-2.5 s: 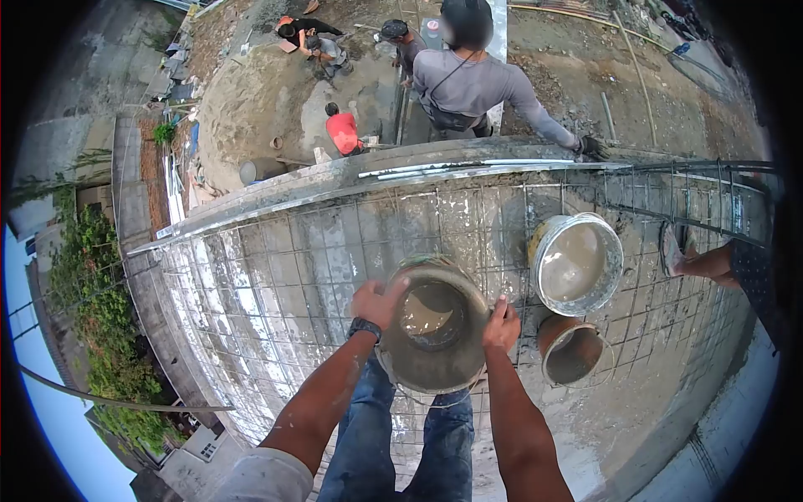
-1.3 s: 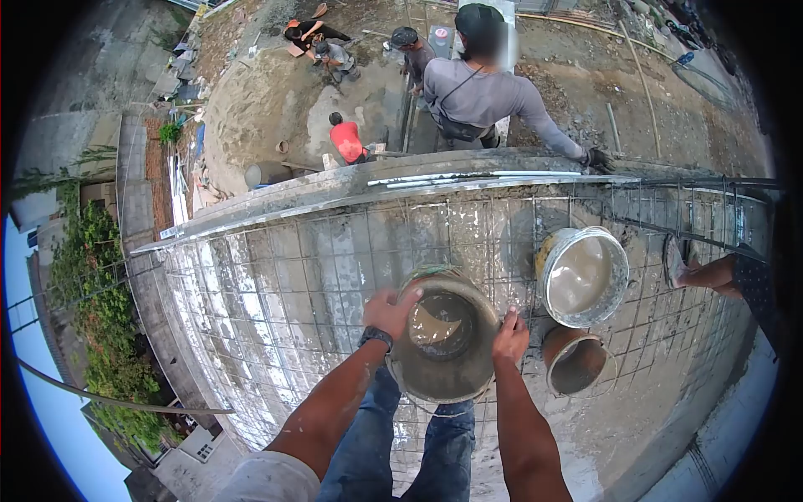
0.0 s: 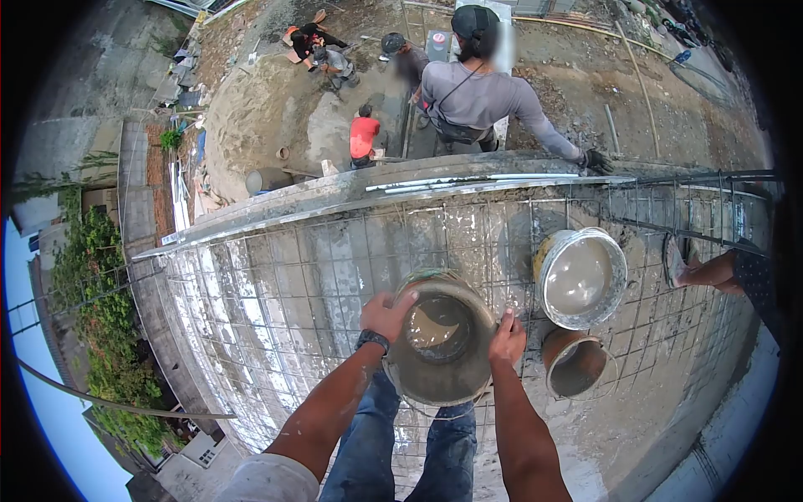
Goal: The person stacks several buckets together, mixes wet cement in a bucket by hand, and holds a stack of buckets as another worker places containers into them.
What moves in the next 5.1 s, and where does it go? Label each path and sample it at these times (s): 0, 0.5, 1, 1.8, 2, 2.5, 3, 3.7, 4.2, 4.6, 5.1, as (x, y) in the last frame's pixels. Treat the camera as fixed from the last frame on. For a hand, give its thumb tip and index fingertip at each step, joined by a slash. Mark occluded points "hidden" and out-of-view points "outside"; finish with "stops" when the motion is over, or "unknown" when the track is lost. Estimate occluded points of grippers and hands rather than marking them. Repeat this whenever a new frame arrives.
stack of cement-stained buckets: (438, 336) (438, 336) (441, 339) (498, 353) (488, 353) (486, 353) (458, 358) (405, 335) (415, 341) (456, 342) (457, 345)
orange bucket: (575, 363) (575, 363) (575, 363) (581, 366) (583, 366) (605, 400) (550, 450) (411, 380) (462, 370) (516, 359) (508, 367)
left hand: (411, 297)/(393, 307) (412, 297)/(394, 307) (412, 296)/(393, 305) (475, 316)/(450, 330) (464, 315)/(439, 331) (465, 317)/(434, 323) (453, 332)/(430, 314) (374, 325)/(388, 319) (425, 338)/(419, 333) (444, 338)/(438, 337) (434, 337)/(435, 339)
right hand: (508, 310)/(506, 322) (509, 309)/(506, 321) (509, 309)/(502, 322) (548, 359)/(559, 360) (561, 363)/(569, 364) (621, 436)/(620, 440) (568, 495)/outside (395, 407)/(419, 397) (409, 399)/(423, 389) (477, 389)/(489, 379) (466, 389)/(480, 382)

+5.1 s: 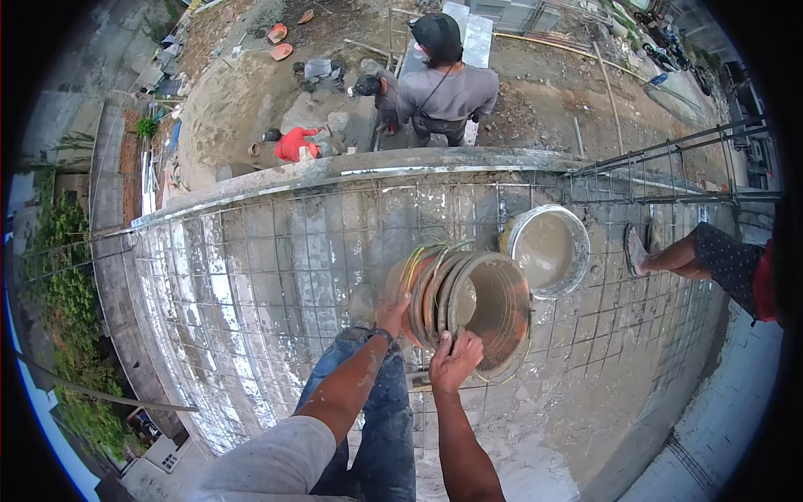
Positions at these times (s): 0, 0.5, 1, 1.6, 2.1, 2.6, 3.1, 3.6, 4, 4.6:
stack of cement-stained buckets: (432, 297) (445, 295) (331, 314) (173, 280) (158, 240) (135, 231) (107, 244) (107, 264) (114, 289) (116, 291)
orange bucket: (484, 312) (501, 302) (359, 318) (104, 273) (71, 222) (54, 213) (49, 247) (57, 284) (68, 322) (59, 328)
left hand: (409, 294)/(408, 301) (411, 293)/(412, 308) (284, 306)/(281, 321) (82, 296)/(97, 308) (69, 257)/(88, 272) (54, 242)/(69, 259) (44, 247)/(55, 262) (47, 262)/(55, 277) (49, 288)/(56, 300) (59, 287)/(74, 290)
right hand: (445, 334)/(458, 327) (460, 321)/(487, 318) (345, 325)/(360, 328) (99, 277)/(110, 277) (66, 231)/(78, 223) (49, 219)/(60, 213) (43, 247)/(51, 249) (51, 281)/(60, 281) (63, 322)/(73, 326) (54, 324)/(62, 331)

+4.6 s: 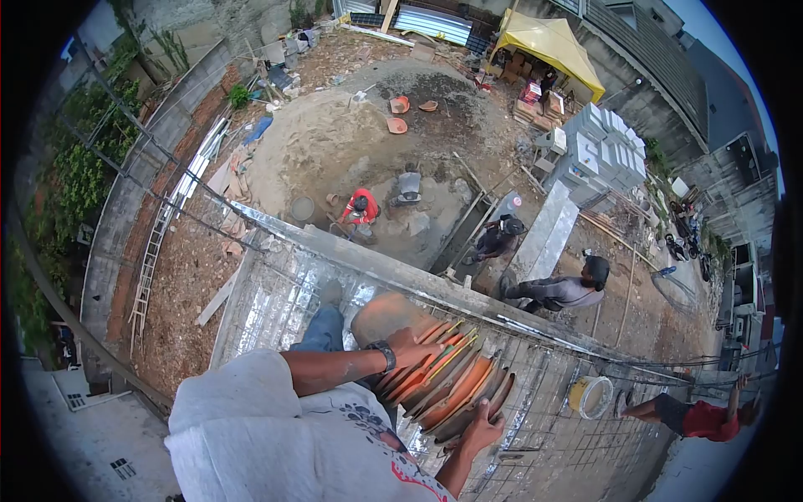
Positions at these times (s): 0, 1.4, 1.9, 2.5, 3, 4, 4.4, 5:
stack of cement-stained buckets: (429, 361) (369, 133) stops
left hand: (439, 350)/(415, 350) (251, 252)/(249, 262) (254, 214)/(248, 224) (315, 241)/(307, 250) (367, 291)/(358, 289) (456, 328)/(448, 323) (456, 373)/(448, 366) (490, 399)/(485, 392)
right hand: (487, 400)/(491, 407) (271, 154)/(278, 148) (373, 295)/(374, 303) (388, 341)/(390, 345) (418, 438)/(413, 439) (342, 439)/(339, 438) (375, 481)/(367, 479) (413, 489)/(406, 488)

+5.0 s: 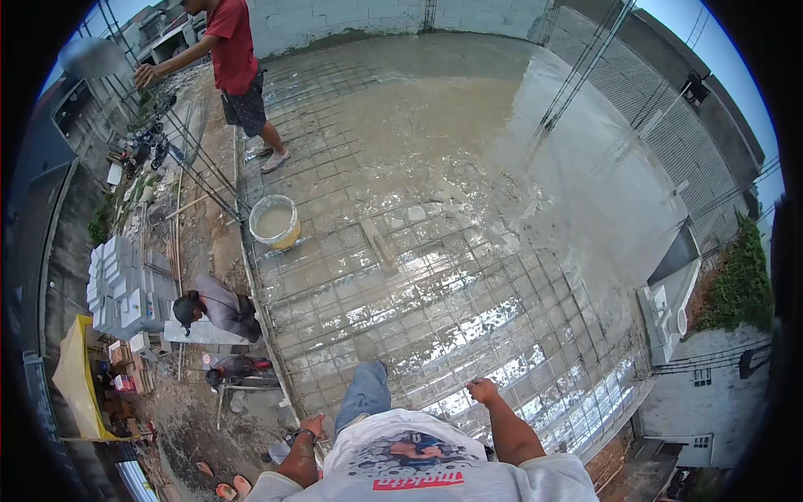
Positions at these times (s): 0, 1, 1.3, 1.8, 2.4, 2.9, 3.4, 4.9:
left hand: (326, 412)/(324, 421) (314, 290)/(310, 302) (294, 246)/(295, 256) (275, 289)/(287, 293) (218, 220)/(219, 227) (257, 207)/(253, 213) (279, 239)/(280, 241) (284, 226)/(285, 228)
right hand: (466, 384)/(470, 385) (455, 296)/(461, 303) (425, 197)/(431, 201) (324, 171)/(335, 174) (287, 175)/(298, 179) (270, 202)/(278, 203) (282, 228)/(284, 230) (278, 223)/(282, 221)

